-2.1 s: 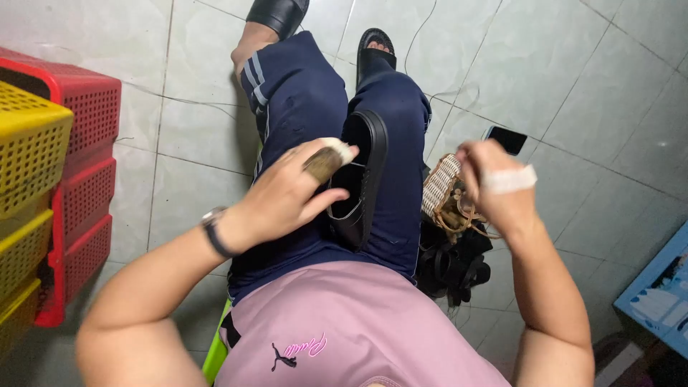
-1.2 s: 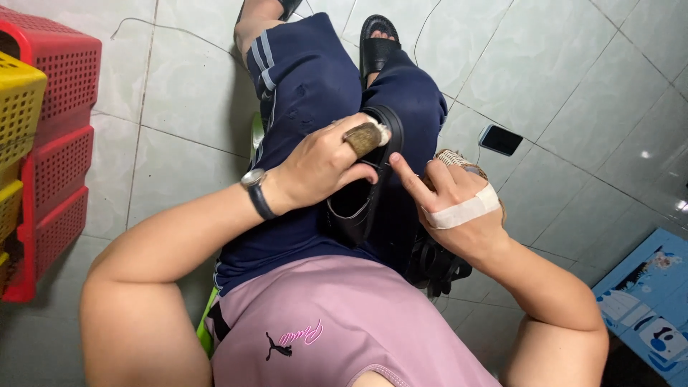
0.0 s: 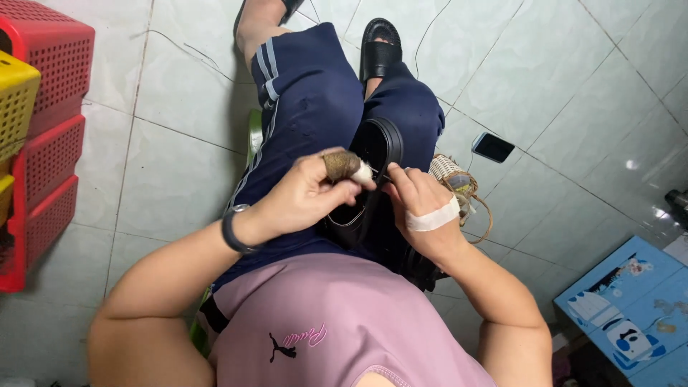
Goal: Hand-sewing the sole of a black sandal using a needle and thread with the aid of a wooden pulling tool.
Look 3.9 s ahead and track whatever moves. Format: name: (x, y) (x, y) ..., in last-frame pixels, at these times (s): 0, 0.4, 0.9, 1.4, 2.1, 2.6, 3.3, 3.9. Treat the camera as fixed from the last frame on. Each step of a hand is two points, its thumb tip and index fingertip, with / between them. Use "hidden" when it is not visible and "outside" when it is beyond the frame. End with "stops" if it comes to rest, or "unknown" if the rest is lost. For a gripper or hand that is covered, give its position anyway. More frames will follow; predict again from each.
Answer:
wooden-handled sewing awl: (391, 181) (428, 195) (424, 210) (420, 202) (415, 193) (440, 197) (433, 182) (409, 180)
thin dark sewing thread: (372, 175) (386, 176) (371, 189) (330, 151) (393, 124) (326, 137) (341, 137) (313, 182)
left hand: (362, 183)/(373, 170) (385, 182)/(383, 170) (348, 205)/(375, 159) (230, 86)/(214, 90) (424, 59)/(427, 73) (262, 76)/(258, 72) (390, 182)/(365, 159) (383, 198)/(347, 191)
right hand: (393, 184)/(391, 166) (426, 212)/(405, 180) (398, 207)/(379, 199) (662, 230)/(655, 217) (409, 166)/(397, 150) (421, 198)/(411, 187) (431, 190)/(406, 163) (402, 183)/(402, 164)

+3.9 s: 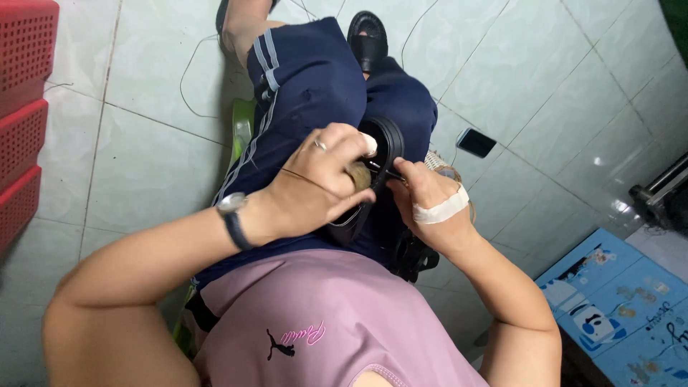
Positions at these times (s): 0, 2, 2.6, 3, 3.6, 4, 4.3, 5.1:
wooden-handled sewing awl: (402, 178) hidden (408, 183) (445, 190) (429, 176) (413, 170) (403, 174) (429, 192)
thin dark sewing thread: (306, 180) (372, 166) (390, 109) (375, 171) (371, 167) (372, 159) (314, 134) (389, 183)
left hand: (378, 197)/(341, 189) (206, 76)/(185, 10) (429, 60)/(413, 95) (362, 187)/(361, 171) (382, 181)/(355, 158) (384, 181)/(358, 150) (379, 197)/(348, 182) (382, 187)/(365, 164)
right hand: (394, 182)/(395, 162) (680, 171)/(656, 154) (399, 160)/(393, 142) (427, 201)/(435, 184) (424, 184)/(400, 161) (404, 176)/(394, 156) (401, 183)/(396, 161) (402, 192)/(394, 182)

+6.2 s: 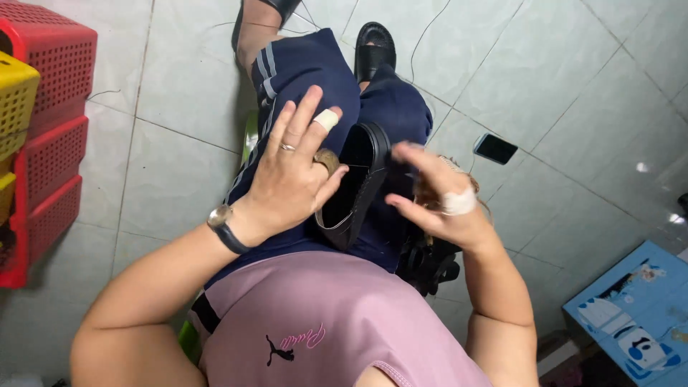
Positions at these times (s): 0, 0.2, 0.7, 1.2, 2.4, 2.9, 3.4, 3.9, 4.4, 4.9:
wooden-handled sewing awl: (428, 193) (407, 195) (432, 174) (419, 172) (397, 170) (405, 169) (422, 173) (417, 169) (396, 164) (404, 167)
thin dark sewing thread: (358, 167) (373, 157) (380, 162) (360, 156) (362, 156) (367, 161) (362, 171) (359, 171) (359, 166) (358, 160)
left hand: (350, 169)/(321, 176) (370, 148)/(386, 137) (381, 183)/(390, 140) (336, 146)/(324, 135) (358, 158)/(342, 160) (365, 176)/(366, 149) (354, 178)/(357, 151) (362, 175)/(361, 156) (364, 169)/(358, 164) (365, 167)/(355, 151)
right hand: (394, 194)/(409, 147) (400, 171)/(392, 154) (399, 176)/(402, 147) (419, 176)/(392, 155) (407, 183)/(393, 158) (399, 179)/(386, 159) (429, 183)/(398, 163) (418, 183)/(388, 159) (399, 173)/(372, 146) (402, 176)/(383, 157)

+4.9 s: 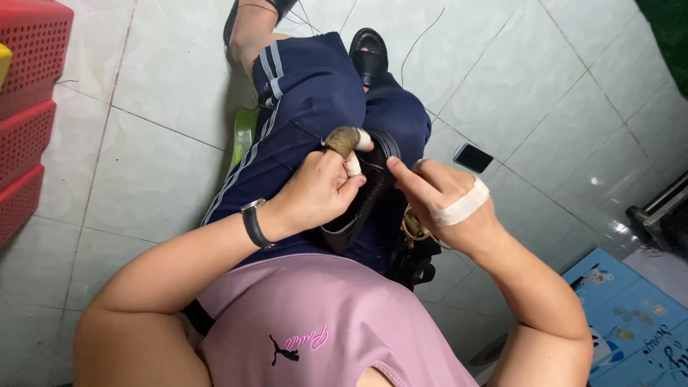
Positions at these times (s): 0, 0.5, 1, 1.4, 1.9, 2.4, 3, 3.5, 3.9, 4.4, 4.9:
wooden-handled sewing awl: (413, 174) (425, 194) (433, 187) (412, 195) (424, 198) (436, 202) (442, 188) (441, 174) (446, 171) (422, 191) (411, 213)
thin dark sewing thread: (370, 164) (371, 175) (372, 176) (378, 193) (373, 168) (388, 184) (400, 160) (357, 165) (380, 167) (393, 185) hidden
left hand: (377, 172)/(367, 156) (375, 193)/(365, 166) (364, 198)/(350, 190) (374, 195)/(384, 148) (222, 88)/(218, 55) (377, 188)/(360, 188) (406, 161)/(417, 134) (278, 140)/(264, 114) (385, 203)/(385, 129) (394, 222)/(407, 151) (368, 210)/(403, 183)
right hand: (409, 182)/(393, 163) (396, 194)/(391, 185) (398, 182)/(398, 179) (378, 195)/(377, 187) (626, 192)/(612, 200) (409, 197)/(414, 163) (410, 185)/(411, 162) (441, 172)/(409, 158) (438, 176)/(409, 153) (422, 192)/(418, 177) (400, 216)/(404, 200)

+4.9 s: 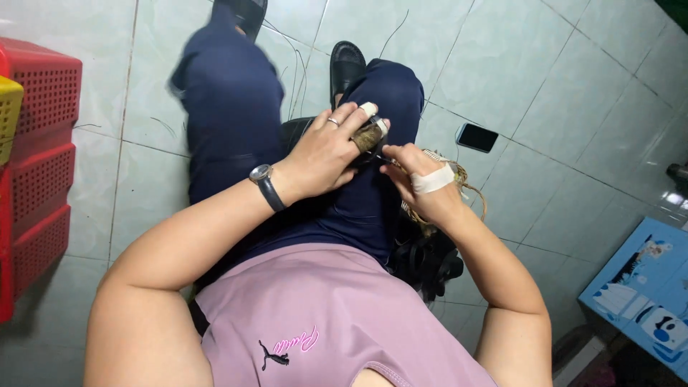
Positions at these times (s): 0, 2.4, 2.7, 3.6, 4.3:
black sandal with grey-edged strap: (333, 142) (346, 131) (350, 126) (346, 117) (352, 117)
wooden-handled sewing awl: (393, 163) (585, 163) (400, 171) (408, 147) (410, 148)
thin dark sewing thread: hidden (317, 126) (357, 139) (313, 136) (356, 137)
left hand: (352, 172)/(378, 133) (241, 84)/(260, 49) (355, 149)/(328, 154) (144, 71)/(98, 60) (364, 143)/(336, 126)
right hand: (383, 169)/(383, 151) (609, 143)/(599, 135) (388, 152)/(380, 135) (395, 150)/(376, 129) (404, 158)/(374, 132)

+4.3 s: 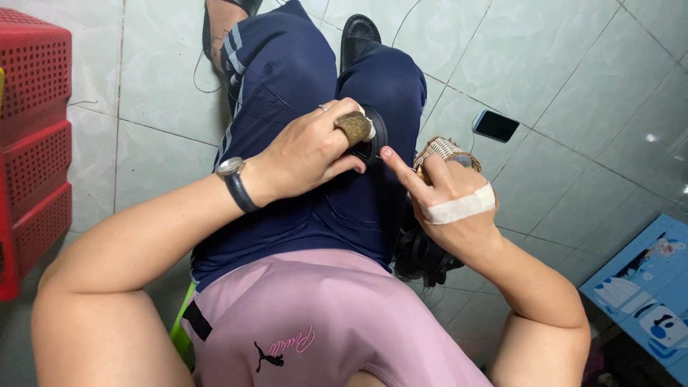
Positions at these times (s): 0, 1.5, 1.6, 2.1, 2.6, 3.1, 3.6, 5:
black sandal with grey-edged strap: (360, 140) (352, 142) (352, 142) (348, 144) (348, 144) (344, 151) (340, 139) (350, 132)
wooden-handled sewing awl: (423, 172) (409, 197) (409, 195) (405, 188) (402, 181) (399, 176) (430, 173) (394, 160)
thin dark sewing thread: (363, 158) (354, 163) (354, 168) (343, 149) (362, 163) (362, 126) (336, 149) (369, 157)
left hand: (373, 166)/(342, 144) (338, 177)/(357, 132) (338, 183)/(359, 137) (254, 109)/(233, 119) (332, 159)/(317, 137) (368, 78)/(372, 114) (297, 118)/(300, 122) (363, 192)/(352, 190)
right hand: (415, 180)/(384, 152) (383, 189)/(370, 186) (383, 187)/(369, 185) unknown

